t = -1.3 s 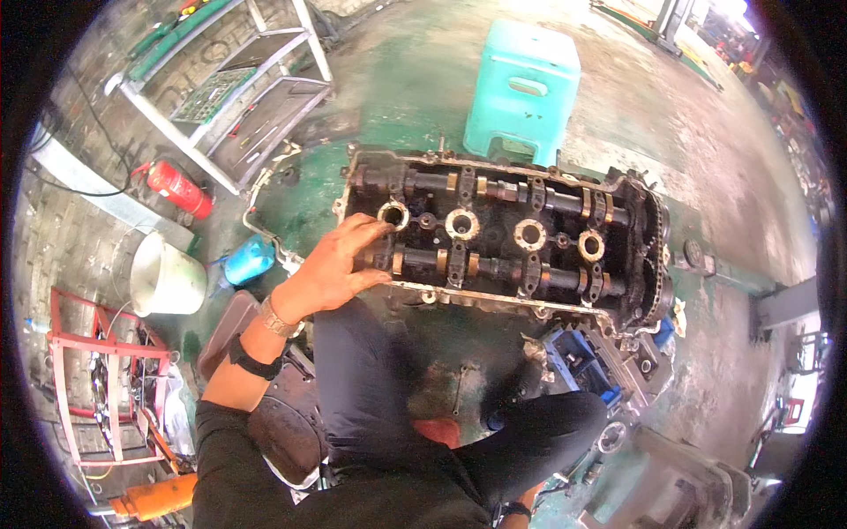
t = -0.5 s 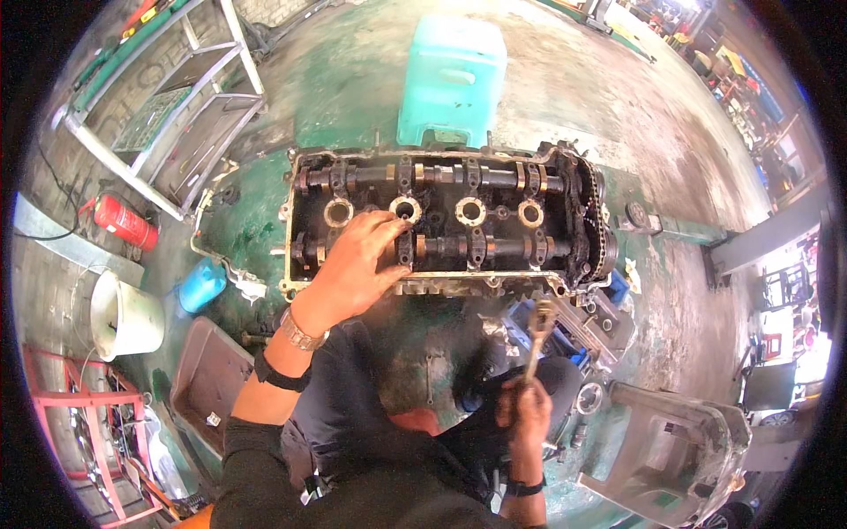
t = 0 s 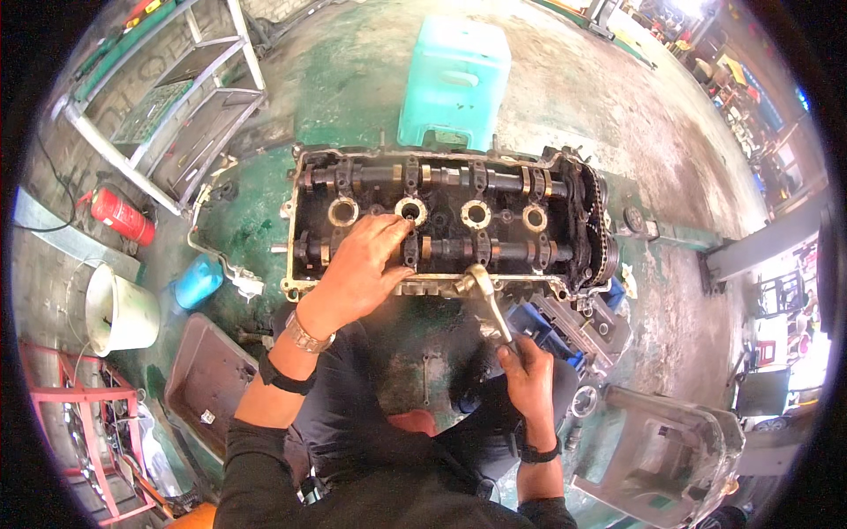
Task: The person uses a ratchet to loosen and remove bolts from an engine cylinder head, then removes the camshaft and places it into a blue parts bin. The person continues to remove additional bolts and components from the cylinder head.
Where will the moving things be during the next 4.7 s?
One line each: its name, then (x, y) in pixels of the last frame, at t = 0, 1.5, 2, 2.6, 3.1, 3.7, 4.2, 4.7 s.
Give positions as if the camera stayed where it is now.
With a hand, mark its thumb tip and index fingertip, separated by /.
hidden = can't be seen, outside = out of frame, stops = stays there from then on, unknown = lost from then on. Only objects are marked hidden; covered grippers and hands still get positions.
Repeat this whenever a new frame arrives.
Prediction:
metal ratchet wrench with socket: (499, 317) (529, 336) (533, 342) (522, 322) (517, 319) (553, 338) (546, 338) (528, 339)
dark camshaft bearing cap: (543, 253) (543, 253) (543, 253) (543, 253) (543, 253) (543, 253) (540, 250) (493, 203)
left hand: (407, 272)/(408, 225) (480, 272)/(473, 225) (472, 273)/(471, 225) (465, 273)/(468, 226) (467, 272)/(470, 226) (490, 279)/(490, 228) (525, 271)/(530, 228) (494, 225)/(481, 185)
right hand: (496, 355)/(502, 345) (510, 366)/(508, 359) (514, 367)/(511, 365) (506, 350)/(482, 349) (506, 347)/(480, 344) (534, 361)/(515, 358) (530, 362)/(512, 358) (519, 365)/(497, 361)

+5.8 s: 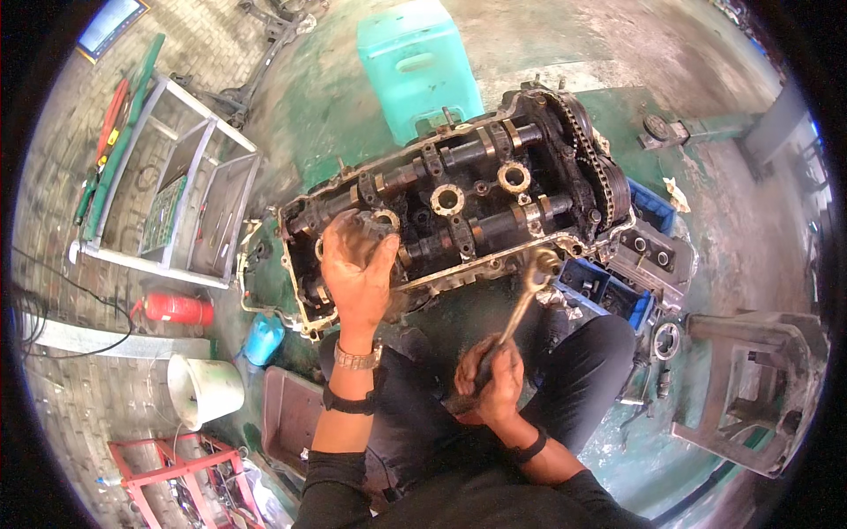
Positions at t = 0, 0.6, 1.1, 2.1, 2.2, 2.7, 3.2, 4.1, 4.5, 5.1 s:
metal ratchet wrench with socket: (519, 311) (478, 323) (537, 271) (579, 282) (576, 285) (573, 286) (571, 286) (478, 311) (491, 311) (492, 299)
dark camshaft bearing cap: (367, 233) (359, 232) (363, 231) (403, 233) (417, 238) hidden hidden (370, 222) (362, 224) (360, 224)
left hand: (395, 236)/(358, 210) (388, 234)/(353, 210) (389, 236)/(353, 211) (433, 243)/(415, 217) (453, 250)/(426, 216) (465, 264)/(444, 211) (457, 257)/(443, 225) (395, 216)/(382, 201) (387, 216)/(378, 204) (384, 213)/(378, 204)
right hand: (493, 343)/(470, 351) (493, 351)/(506, 331) (530, 316)/(540, 300) (562, 317)/(557, 314) (560, 318)/(555, 316) (555, 321)/(551, 324) (553, 318)/(549, 322) (489, 342)/(475, 354) (493, 340)/(477, 352) (492, 335)/(502, 317)

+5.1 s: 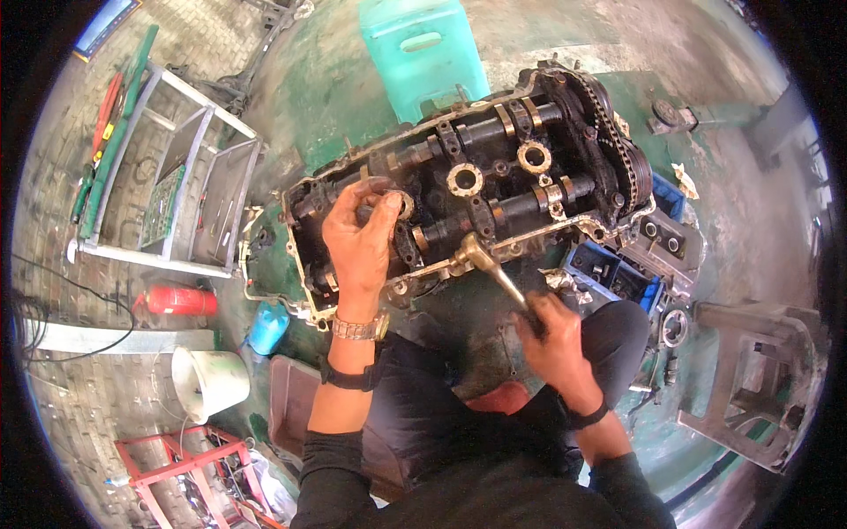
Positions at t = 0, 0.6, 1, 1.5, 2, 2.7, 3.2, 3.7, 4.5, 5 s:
metal ratchet wrench with socket: (508, 284) (512, 307) (533, 300) (474, 300) (589, 209) (549, 185) (538, 205) (595, 223) (590, 251) (596, 252)
dark camshaft bearing cap: (371, 206) (374, 207) (384, 211) (393, 213) (392, 208) (395, 204) (390, 206) (415, 215) hidden hidden
left hand: (396, 194)/(389, 185) (403, 195)/(395, 183) (415, 196)/(408, 184) (426, 200)/(416, 183) (414, 190)/(406, 183) (413, 187)/(405, 180) (412, 189)/(403, 182) (456, 212)/(434, 193) (484, 255)/(458, 203) (472, 247)/(455, 209)
right hand: (509, 321)/(519, 303) (523, 336)/(532, 316) (534, 338)/(517, 334) (468, 337)/(460, 340) (590, 263)/(583, 249) (574, 218)/(582, 216) (566, 222)/(575, 216) (579, 257)/(576, 260) (558, 282)/(572, 278) (565, 286)/(577, 282)

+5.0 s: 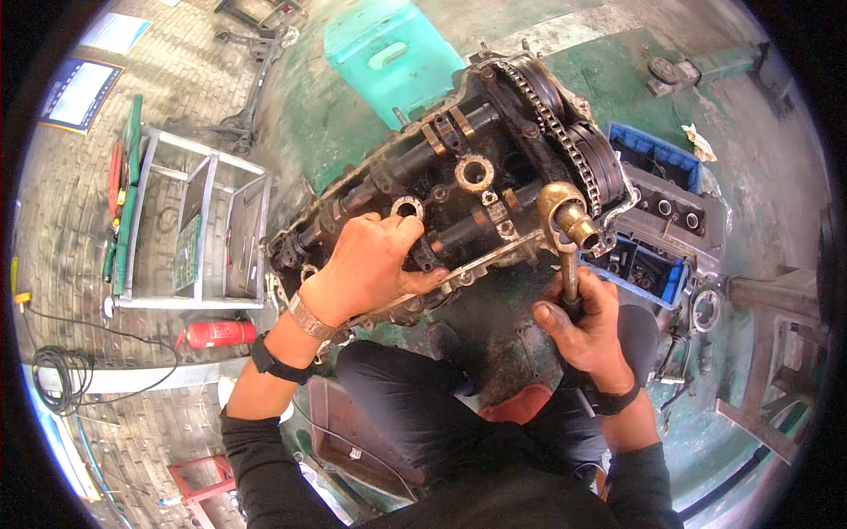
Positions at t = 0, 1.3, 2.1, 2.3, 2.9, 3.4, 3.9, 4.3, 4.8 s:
metal ratchet wrench with socket: (569, 264) (485, 223) (541, 253) (539, 273) (535, 285) (535, 284) (529, 291) (499, 295) (454, 313)
left hand: (438, 274)/(411, 240) (355, 240)/(350, 235) (370, 247)/(353, 236) (434, 272)/(402, 231) (444, 274)/(420, 229) (439, 271)/(420, 237) (388, 271)/(365, 227) (365, 308)/(352, 274) (352, 272)/(369, 253)
right hand: (532, 308)/(549, 300) (508, 255)/(510, 232) (540, 287)/(547, 289) (537, 311)/(540, 311) (533, 327)/(537, 333) (530, 331)/(536, 329) (533, 333)/(534, 322) (506, 345)/(502, 314) (476, 348)/(469, 317)

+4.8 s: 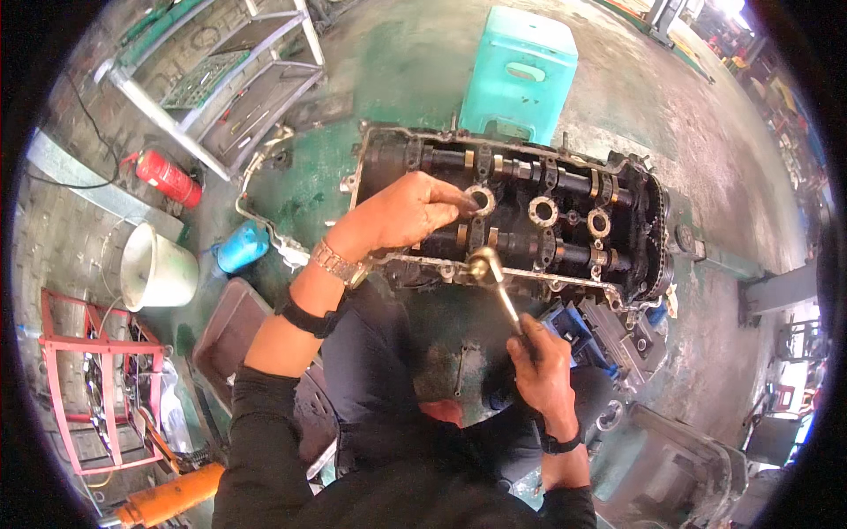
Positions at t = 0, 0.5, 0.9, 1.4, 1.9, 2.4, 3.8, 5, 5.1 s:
metal ratchet wrench with socket: (507, 304) (512, 305) (518, 303) (582, 308) (573, 316) (497, 302) (518, 307) (495, 317) (489, 312)
dark camshaft bearing cap: (476, 235) (476, 235) (476, 235) (477, 238) (467, 217) (346, 264) hidden hidden hidden
left hand: (452, 216)/(471, 211) (459, 217)/(473, 215) (461, 218)/(475, 215) (484, 257)/(477, 211) (469, 233)/(466, 191) (326, 264)/(353, 240) (407, 244)/(395, 213) (394, 243)/(395, 200) (391, 231)/(387, 186)
right hand: (509, 342)/(519, 314) (510, 336)/(519, 309) (518, 331)/(527, 307) (563, 336)/(562, 319) (558, 340)/(558, 325) (505, 340)/(514, 310) (509, 338)/(517, 316) (498, 344)/(505, 325) (493, 342)/(501, 320)

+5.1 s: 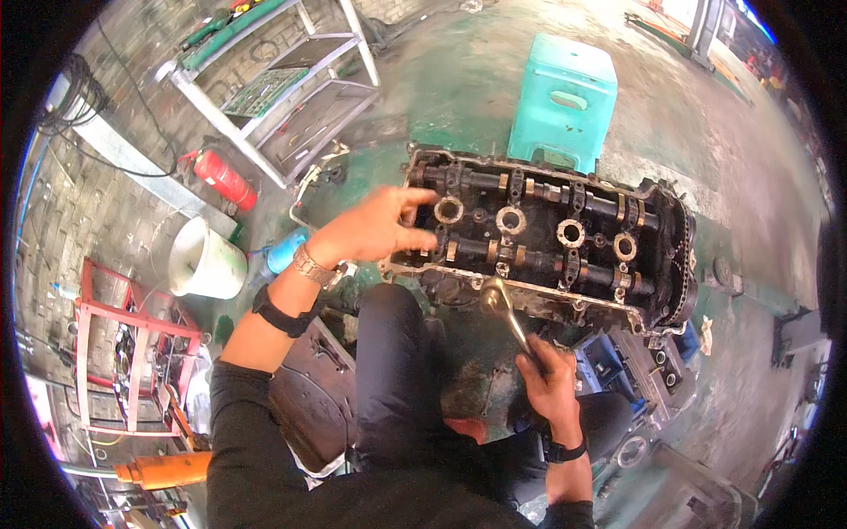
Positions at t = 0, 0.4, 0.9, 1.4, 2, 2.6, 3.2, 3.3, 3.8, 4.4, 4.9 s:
metal ratchet wrench with socket: (516, 328) (474, 288) (531, 295) (538, 320) (566, 321) (664, 351) (656, 344) (592, 322) (586, 319) (609, 349) (603, 359)
dark camshaft bearing cap: hidden hidden hidden hidden (370, 298) (442, 381) (458, 391) (457, 389) hidden hidden hidden
dark camshaft bearing cap: hidden hidden hidden hidden (382, 282) (455, 367) (474, 381) (472, 380) (468, 355) hidden hidden
dark camshaft bearing cap: (439, 245) (439, 245) (439, 245) (440, 243) (396, 262) (471, 346) (489, 361) (484, 365) hidden hidden hidden
left hand: (430, 243)/(430, 203) (391, 219)/(389, 208) (415, 246)/(418, 223) (442, 267)/(442, 229) (389, 273)/(407, 248) (456, 345)/(483, 335) (473, 358)/(492, 351) (473, 356)/(492, 354) (498, 320)/(504, 319) (560, 278)/(557, 250) (550, 287)/(554, 247)
right hand: (517, 357)/(527, 337) (493, 319)/(496, 292) (521, 332)/(532, 307) (534, 348)/(543, 332) (555, 348)/(561, 332) (629, 367)/(640, 344) (615, 360)/(625, 342) (595, 352)/(603, 337) (584, 350)/(595, 335) (588, 366)/(595, 356) (585, 370)/(597, 362)

